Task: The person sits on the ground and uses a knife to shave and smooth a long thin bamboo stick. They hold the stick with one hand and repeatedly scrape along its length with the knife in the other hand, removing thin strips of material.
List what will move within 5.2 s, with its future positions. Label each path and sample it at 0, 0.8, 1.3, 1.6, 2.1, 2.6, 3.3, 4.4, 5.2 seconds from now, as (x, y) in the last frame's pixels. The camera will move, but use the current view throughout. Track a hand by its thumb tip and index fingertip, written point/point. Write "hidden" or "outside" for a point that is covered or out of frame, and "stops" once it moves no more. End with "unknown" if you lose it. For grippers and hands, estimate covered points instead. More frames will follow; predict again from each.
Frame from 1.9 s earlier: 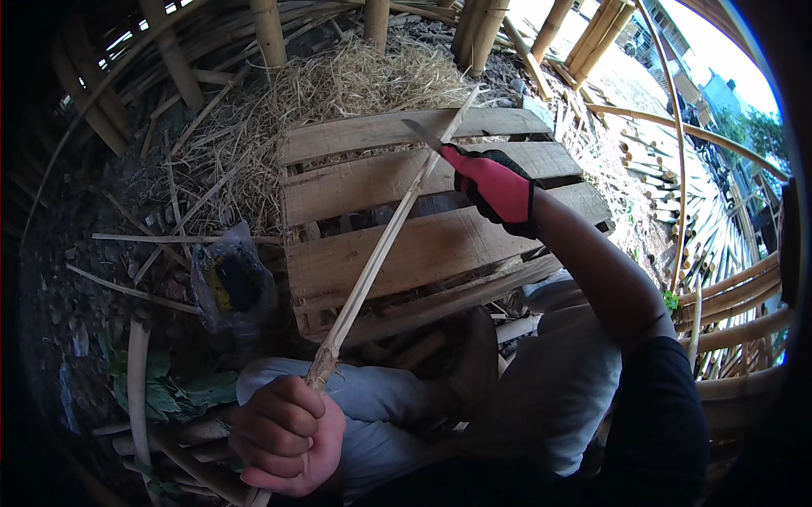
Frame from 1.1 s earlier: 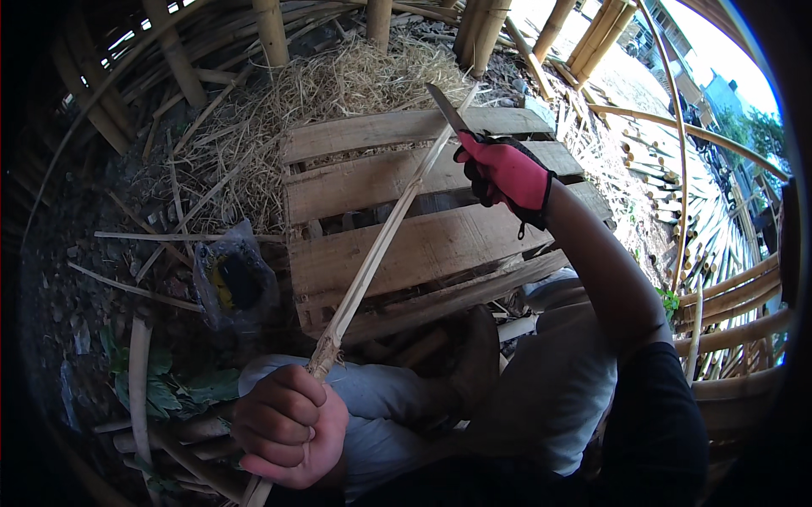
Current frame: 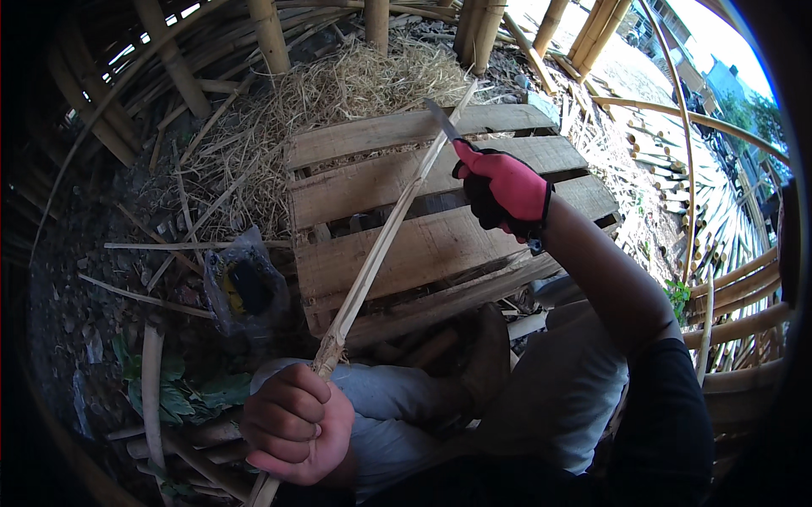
knife with pink handle: (450, 132) (426, 153) (379, 203) (409, 175) (426, 162) (381, 217) (381, 184) (369, 212) (341, 283)
left hand: (240, 459)/(307, 449) (239, 455)/(304, 448) (241, 454)/(305, 442) (245, 450)/(314, 444) (245, 448)/(313, 443) (249, 447)/(314, 441) stops
right hand: (462, 149)/(465, 178) (441, 169)/(433, 216) (410, 211)/(417, 257) (427, 199)/(429, 238) (430, 184)/(420, 214) (408, 240)/(418, 249) (400, 215)/(412, 264) (393, 288)/(354, 254) (390, 316)/(371, 306)

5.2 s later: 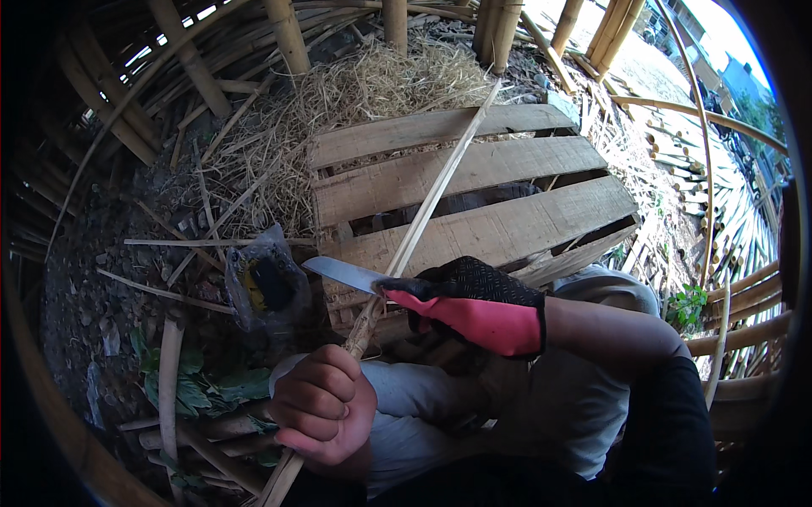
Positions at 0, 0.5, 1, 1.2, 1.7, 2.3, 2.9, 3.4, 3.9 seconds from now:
long thin bamboo stick: (393, 269) (396, 268) (395, 269) (393, 275) (406, 250) (406, 252) (406, 255) (393, 258) (393, 262)
knife with pink handle: (365, 280) (358, 282) (353, 297) (377, 241) (387, 265) (554, 51) (463, 134) (407, 192) (399, 207)
left hand: (272, 439)/(334, 433) (275, 438)/(335, 432) (275, 432)/(334, 427) (278, 428)/(334, 424) (278, 428)/(335, 424) (280, 418)/(335, 414) (278, 416)/(335, 417) stops
right hand: (413, 313)/(394, 303) (401, 323)/(395, 307) (427, 335)/(369, 299) (417, 294)/(382, 256) (425, 346)/(381, 324) (537, 79)/(529, 98) (479, 138)/(481, 168) (422, 190)/(446, 229) (418, 201)/(449, 240)

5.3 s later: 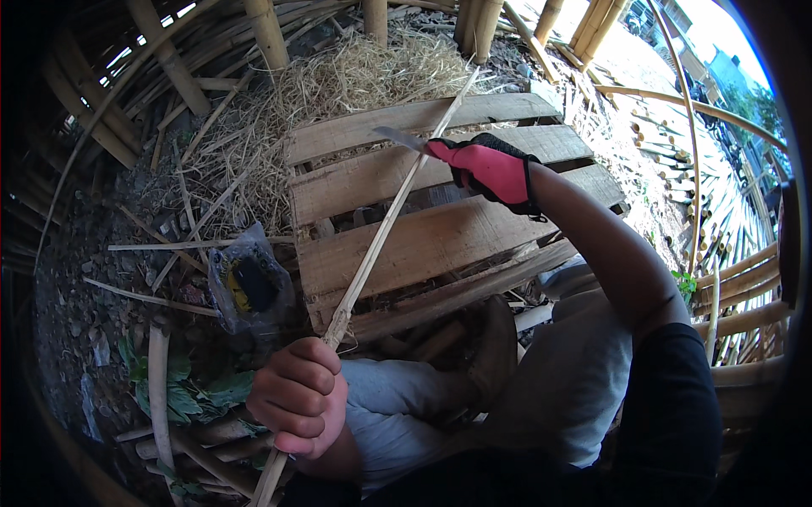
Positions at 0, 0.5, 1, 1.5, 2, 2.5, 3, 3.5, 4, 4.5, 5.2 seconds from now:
long thin bamboo stick: (368, 262) (361, 266) (356, 270) (355, 268) (358, 266) (357, 266) (352, 277) (358, 265) (361, 270) (368, 273) (369, 281)
knife with pink handle: (416, 143) (408, 148) (376, 190) (359, 212) (399, 167) (377, 193) (346, 255) (340, 267) (333, 284) (328, 294) (350, 228)
left hand: (279, 456)/(315, 422) (276, 459)/(313, 430) (273, 457)/(310, 427) (273, 453)/(310, 429) (274, 454)/(312, 428) (271, 452)/(312, 430) (267, 447)/(309, 427) (268, 445)/(310, 426) (271, 443)/(313, 427) (275, 443)/(319, 426) (280, 436)/(322, 421)
right hand: (436, 152)/(466, 187) (432, 153)/(458, 189) (389, 195)/(440, 230) (382, 211)/(418, 243) (416, 175)/(440, 216) (398, 233)/(406, 239) (379, 268)/(378, 264) (376, 270)/(381, 290) (361, 291)/(390, 320) (379, 291)/(383, 305) (380, 241)/(379, 299)

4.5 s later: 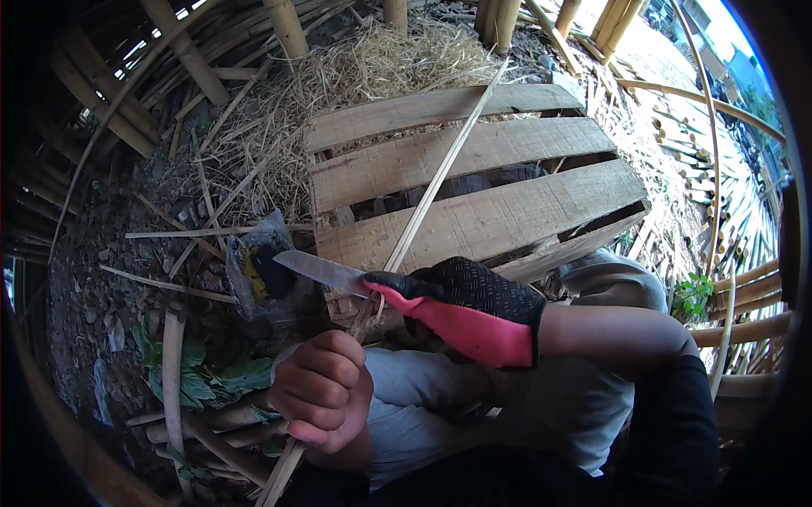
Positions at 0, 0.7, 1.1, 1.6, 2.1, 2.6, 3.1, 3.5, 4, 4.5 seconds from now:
long thin bamboo stick: (393, 260) (394, 268) (417, 225) (428, 211) (423, 217) (422, 221) (389, 277) (390, 278) (373, 258) (391, 258)
knife with pink handle: (350, 280) (376, 213) (372, 252) (383, 217) (368, 247) (363, 287) (388, 239) (400, 261) (451, 221) (447, 190)
left hand: (287, 433)/(333, 415) (293, 426)/(337, 410) (294, 423)/(339, 408) (303, 421)/(343, 404) (302, 421)/(344, 404) (293, 418)/(345, 406) (284, 402)/(350, 397) (273, 386)/(340, 392) (253, 360)/(322, 375) (275, 377)/(339, 387)
right hand: (403, 278)/(406, 293) (406, 227)/(403, 287) (394, 306)/(385, 281) (422, 299)/(361, 271) (404, 300)/(360, 281) (400, 319)/(377, 290) (392, 292)/(399, 271) (412, 319)/(419, 308) (447, 271)/(442, 281) (464, 208)/(461, 246)

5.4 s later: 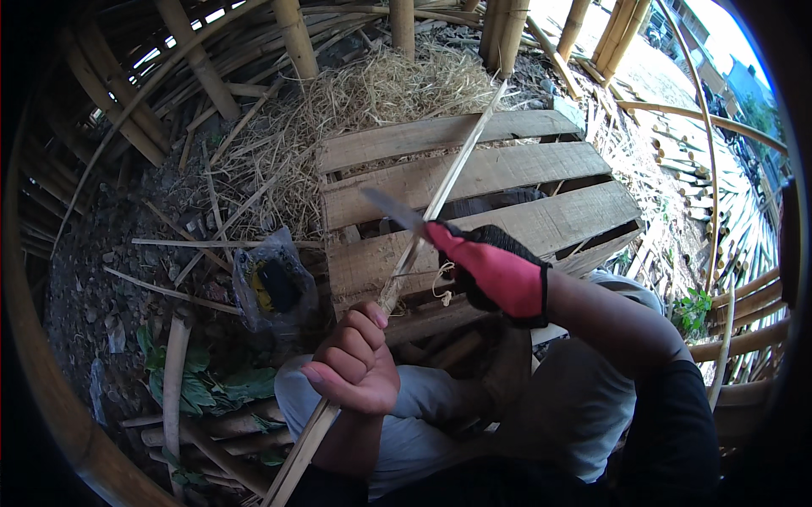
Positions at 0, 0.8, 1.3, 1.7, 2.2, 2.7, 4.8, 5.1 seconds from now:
long thin bamboo stick: (401, 269) (408, 283) (435, 281) (445, 259) (437, 258) (440, 253) (436, 255) (436, 275)
knife with pink handle: (412, 221) (398, 249) (412, 216) (427, 193) (473, 169) (460, 176) (457, 208) (422, 251)
left hand: (299, 364)/(351, 379) (332, 363)/(374, 365) (453, 347)/(384, 270) (389, 288)/(443, 299) (404, 293)/(419, 307) (402, 303)/(413, 321) (398, 302)/(414, 323) (409, 307)/(428, 331)
right hand: (434, 230)/(448, 281) (435, 281)/(419, 266) (438, 228)/(435, 217) (446, 211)/(450, 201) (502, 191)/(495, 205) (481, 192)/(488, 221) (469, 235)/(471, 209) (444, 261)/(441, 227)

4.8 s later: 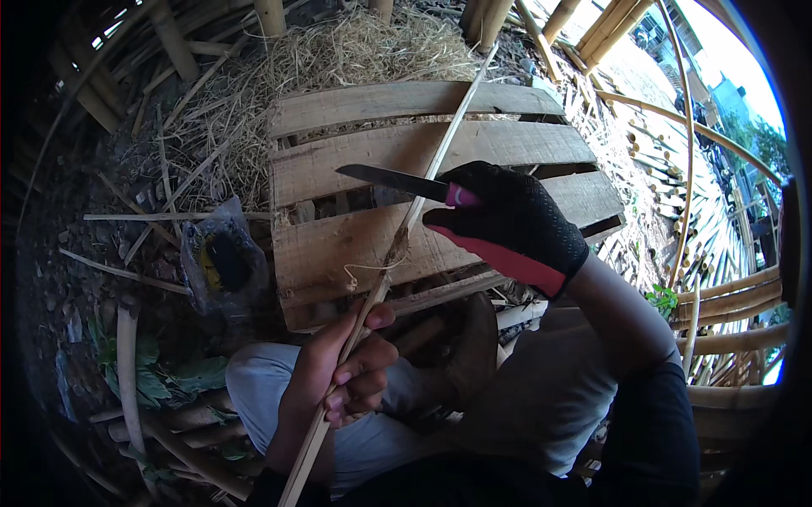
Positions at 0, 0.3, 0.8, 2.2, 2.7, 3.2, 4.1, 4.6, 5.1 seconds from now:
long thin bamboo stick: (398, 243) (398, 268) (399, 249) (337, 221) (355, 216) (381, 217) (392, 222) (386, 222) (382, 233)
knife with pink handle: (425, 188) (382, 238) (422, 140) (474, 108) (422, 118) (384, 167) (449, 104) (391, 165) (377, 211)
left hand: (352, 299)/(372, 325) (366, 305)/(389, 334) (358, 308)/(383, 339) (313, 290)/(347, 314) (316, 292)/(338, 316) (336, 294)/(356, 319) (344, 297)/(366, 326) stops
right hand: (439, 221)/(442, 189) (408, 252)/(405, 209) (399, 191)/(410, 211) (473, 121)/(475, 147) (447, 131)/(438, 172) (421, 193)/(424, 231) (449, 141)/(449, 185) (413, 182)/(438, 232) (459, 142)/(455, 186)

